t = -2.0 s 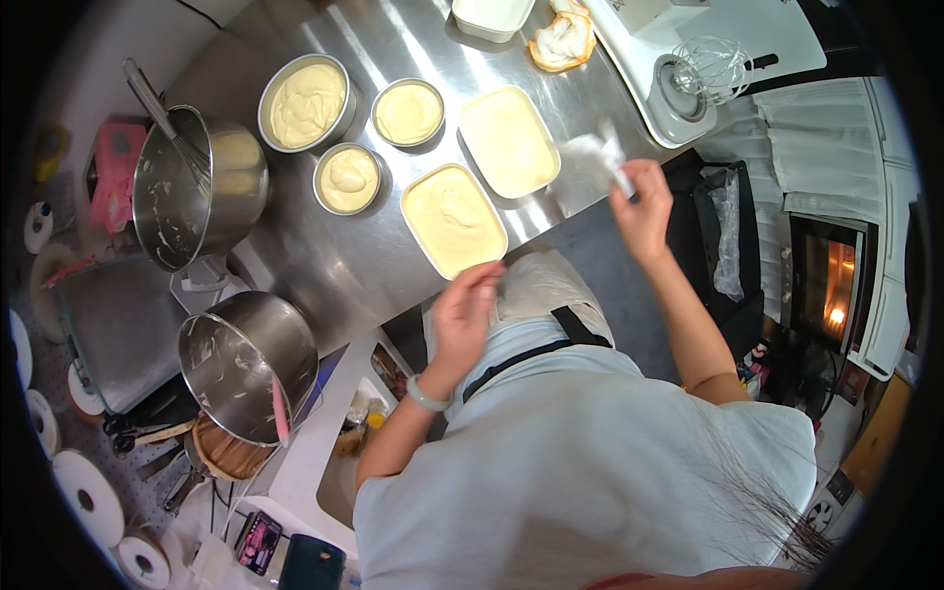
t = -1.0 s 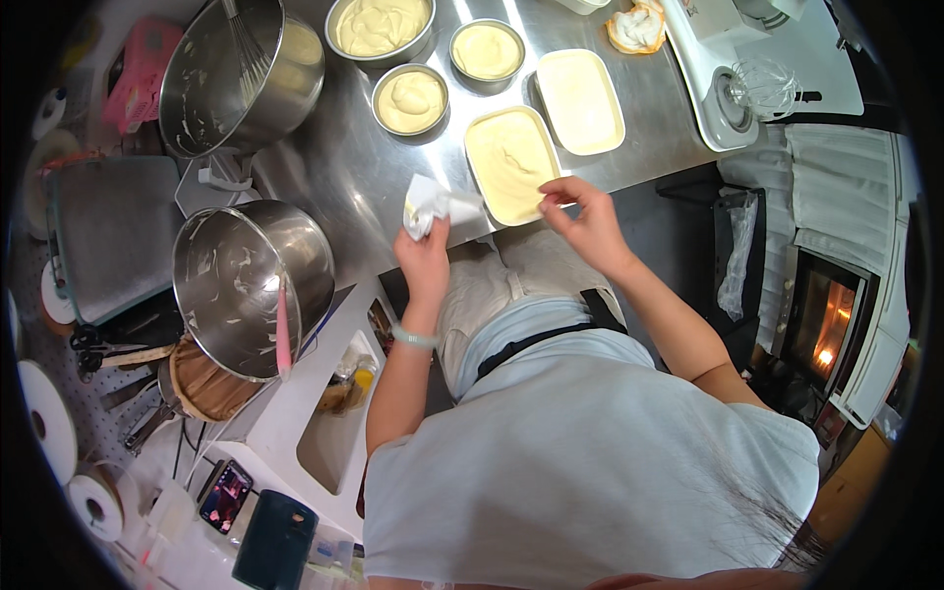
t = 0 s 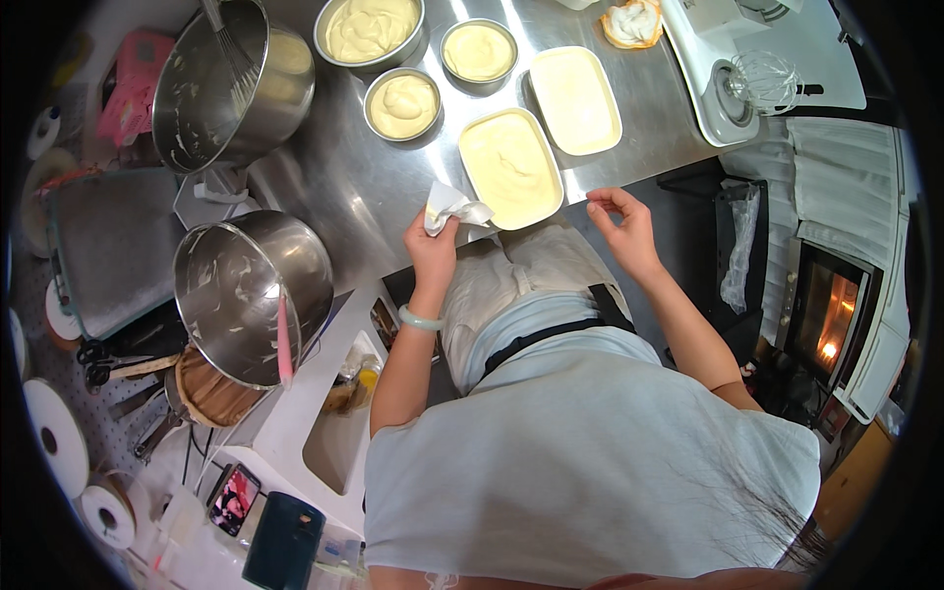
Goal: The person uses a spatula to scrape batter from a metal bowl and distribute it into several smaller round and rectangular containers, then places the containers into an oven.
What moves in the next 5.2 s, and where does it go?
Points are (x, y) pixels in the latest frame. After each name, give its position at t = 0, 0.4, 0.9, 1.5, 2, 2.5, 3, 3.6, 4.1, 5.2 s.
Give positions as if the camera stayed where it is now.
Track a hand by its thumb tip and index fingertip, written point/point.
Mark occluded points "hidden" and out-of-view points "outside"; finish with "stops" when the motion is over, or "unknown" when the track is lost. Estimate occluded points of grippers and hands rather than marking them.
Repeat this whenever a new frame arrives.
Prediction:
white paper tissue: (451, 209) (480, 203) (694, 82) (641, 73) (641, 73) (641, 73) (641, 73) (641, 73) (641, 73) (626, 75)
small round pan of batter: (478, 52) (478, 52) (478, 52) (478, 52) (466, 49) (484, 23) (481, 10) (478, 14) (486, 13) (486, 13)
small round pan of batter: (403, 105) (403, 105) (403, 105) (403, 105) (403, 105) (403, 105) (403, 105) (403, 105) (393, 117) (415, 127)
rectangular container of batter: (510, 168) (510, 168) (510, 168) (510, 168) (510, 168) (510, 168) (509, 165) (516, 141) stops
left hand: (455, 215)/(451, 204) (488, 213)/(476, 192) (524, 198)/(503, 161) (437, 184)/(417, 167) (430, 221)/(411, 205) (457, 210)/(439, 198) (477, 205)/(470, 193) (486, 179)/(475, 165) (433, 224)/(428, 209) (401, 249)/(399, 235)
right hand: (590, 208)/(589, 197) (522, 227)/(512, 205) (709, 111)/(707, 102) (659, 94)/(696, 74) (471, 78)/(449, 6) (502, 46)/outside (497, 48)/outside (485, 55)/outside (404, 159)/(371, 95) (622, 57)/(618, 50)

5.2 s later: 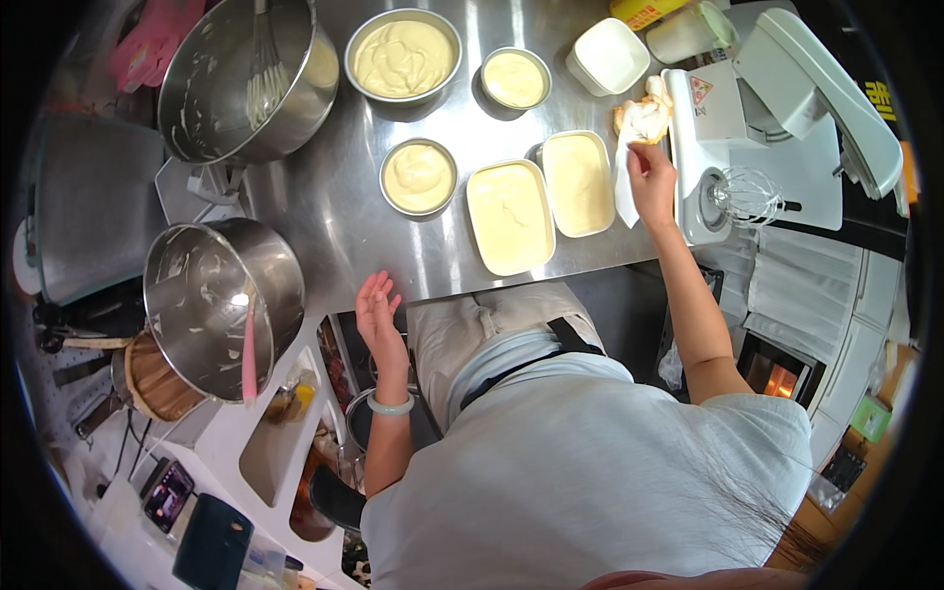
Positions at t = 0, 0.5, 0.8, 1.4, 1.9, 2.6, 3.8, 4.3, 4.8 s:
white paper tissue: (627, 180) (637, 194) (578, 226) (414, 292) (310, 221) stops
large round pan of batter: (403, 56) (403, 56) (403, 56) (403, 56) (403, 56) (403, 56) (413, 77) (417, 79) (418, 89)
left hand: (376, 291)/(375, 275) (393, 270)/(390, 253) (360, 287)/(357, 271) (333, 328)/(332, 312) (335, 321)/(336, 305) (348, 300)/(349, 285) (354, 83)/(353, 75) (366, 99)/(358, 95) (354, 109)/(352, 106)
right hand: (625, 157)/(624, 149) (628, 190)/(628, 185) (584, 232)/(575, 221) (402, 282)/(407, 276) (383, 208)/(370, 145) (432, 218)/(375, 144) (464, 87)/(464, 72) (467, 64)/(463, 50) (483, 81)/(483, 67)

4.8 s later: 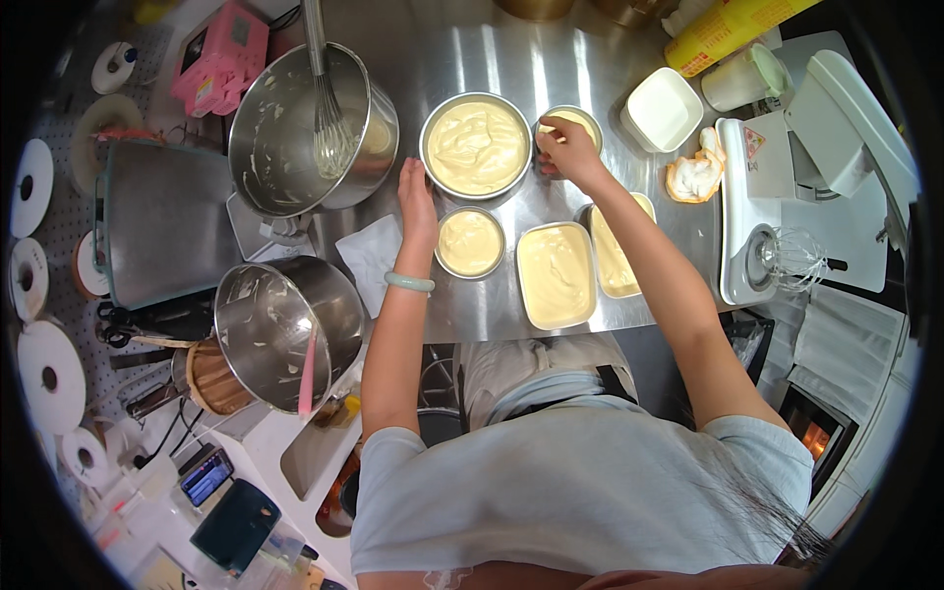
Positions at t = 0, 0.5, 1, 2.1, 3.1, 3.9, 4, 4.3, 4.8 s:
rectangular container of batter: (621, 246) (621, 246) (621, 246) (621, 246) (621, 246) (618, 242) (624, 238) (650, 252) (651, 250)
left hand: (417, 162)/(416, 155) (431, 156)/(429, 145) (427, 156)/(425, 146) (431, 142)/(420, 131) (416, 156)/(405, 150) (498, 296)/(486, 281) (515, 310)/(507, 301) (517, 307)/(511, 298) (525, 307)/(520, 311)
right hand: (538, 140)/(539, 123) (533, 152)/(534, 131) (526, 147)/(532, 126) (530, 145)/(537, 123) (535, 147)/(544, 128) (649, 270)/(648, 268) (652, 271)/(652, 272) (674, 292)/(674, 289) (670, 286)/(671, 283)

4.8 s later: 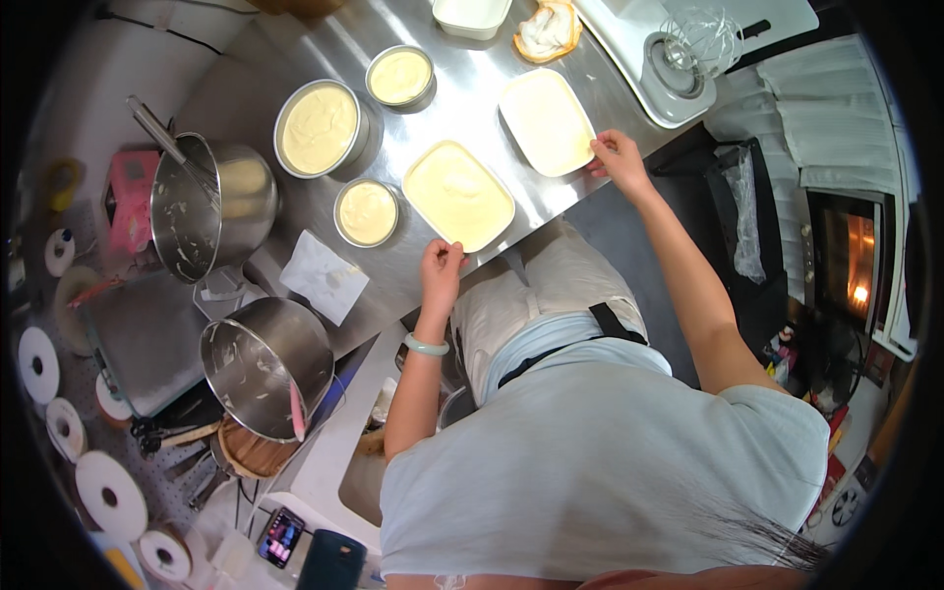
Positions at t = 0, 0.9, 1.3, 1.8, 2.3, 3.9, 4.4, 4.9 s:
rectangular container of batter: (457, 196) (543, 230) (692, 252) (811, 252) (845, 272) (833, 259) (826, 219) (831, 222)
rectangular container of batter: (547, 122) (579, 133) stops
left hand: (456, 244)/(456, 251) (521, 284)/(520, 288) (648, 285)/(649, 283) (788, 268)/(790, 265) (825, 277)/(825, 274) (833, 268)/(829, 260) (793, 278)/(785, 281) (753, 285)/(745, 290)
right hand: (591, 145)/(593, 143) (628, 199)/(629, 174) (765, 274)/(772, 269) (872, 283)/(862, 278) (867, 275)/(864, 272) (826, 276)/(823, 277) (821, 228)/(819, 229) (818, 230)/(815, 225)

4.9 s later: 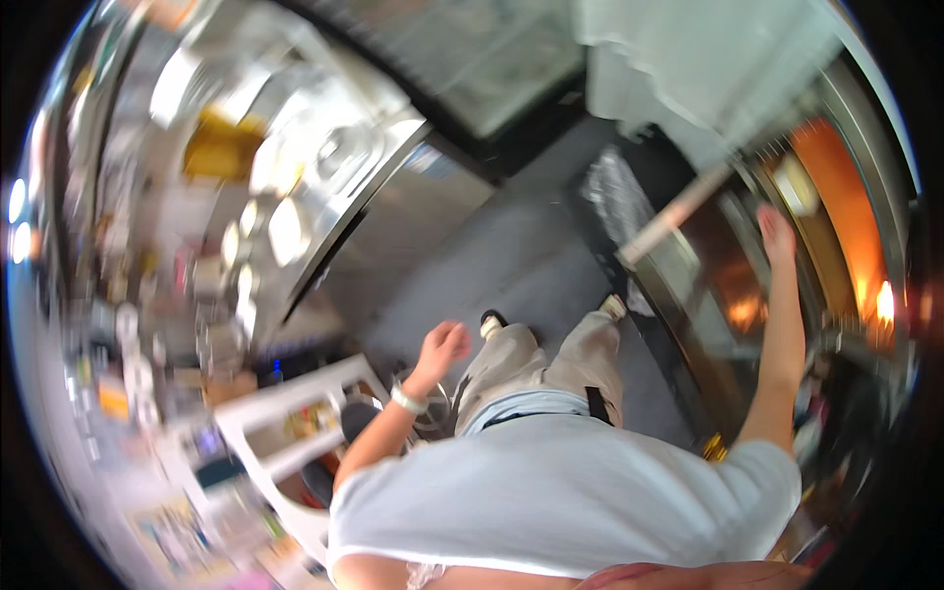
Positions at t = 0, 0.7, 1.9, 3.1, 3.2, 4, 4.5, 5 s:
small round pan of batter: (251, 217) (251, 217) (251, 217) (274, 282) (305, 289) (529, 233) (703, 239) (784, 252)
rectangular container of batter: (289, 230) (289, 230) (286, 242) (779, 333) (803, 318) (832, 272) stops
left hand: (461, 330)/(468, 337) (452, 354)/(458, 360) (253, 265)/(258, 264) (282, 294)/(290, 294) (304, 302)/(311, 304) (491, 261)/(496, 268) (667, 251)/(670, 252) (761, 253)/(757, 258)
right hand: (770, 208)/(766, 203) (775, 189)/(782, 180) (310, 248)/(315, 249) (779, 362)/(773, 366) (799, 346)/(794, 350) (821, 274)/(822, 270) (787, 282)/(777, 276) (785, 277)/(779, 277)

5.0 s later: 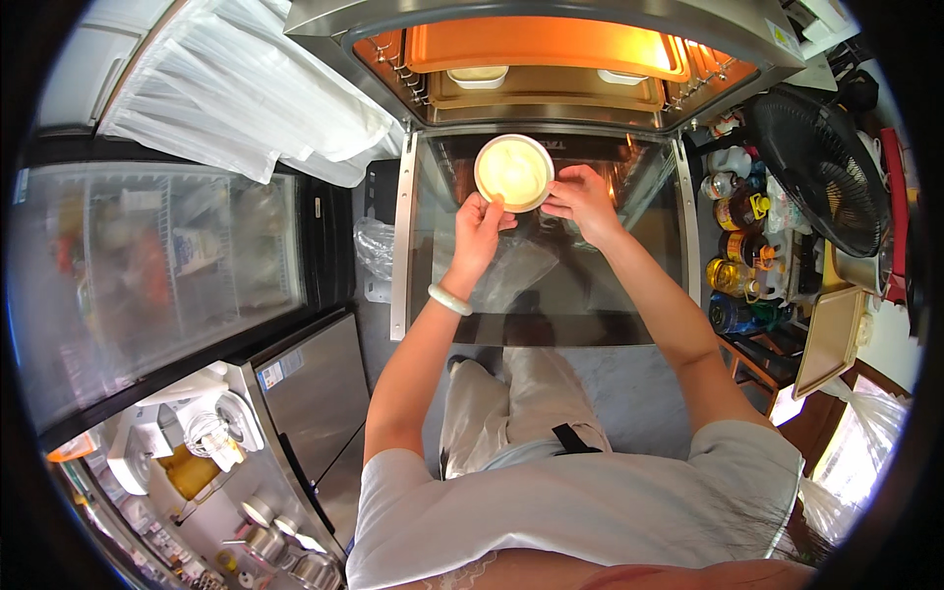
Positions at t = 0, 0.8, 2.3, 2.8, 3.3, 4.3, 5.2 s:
large round pan of batter: (258, 512) (258, 512) (258, 512) (258, 512) (261, 514) (306, 441) (432, 232)
small round pan of batter: (513, 173) (561, 72) hidden hidden hidden (481, 169) hidden
small round pan of batter: (286, 525) (286, 525) (290, 517) (279, 511) (280, 509) (488, 327) (550, 77)
left hand: (498, 198)/(503, 203) (423, 297)/(439, 290) (300, 525)/(298, 522) (279, 521)/(283, 518) (277, 522)/(277, 521) (287, 467)/(289, 458) (379, 271)/(390, 252)
right hand: (551, 180)/(551, 183) (580, 76)/(580, 75) (315, 506)/(315, 502) (284, 498)/(286, 496) (289, 496)/(292, 495) (525, 324)/(526, 324) (562, 85)/(564, 91)

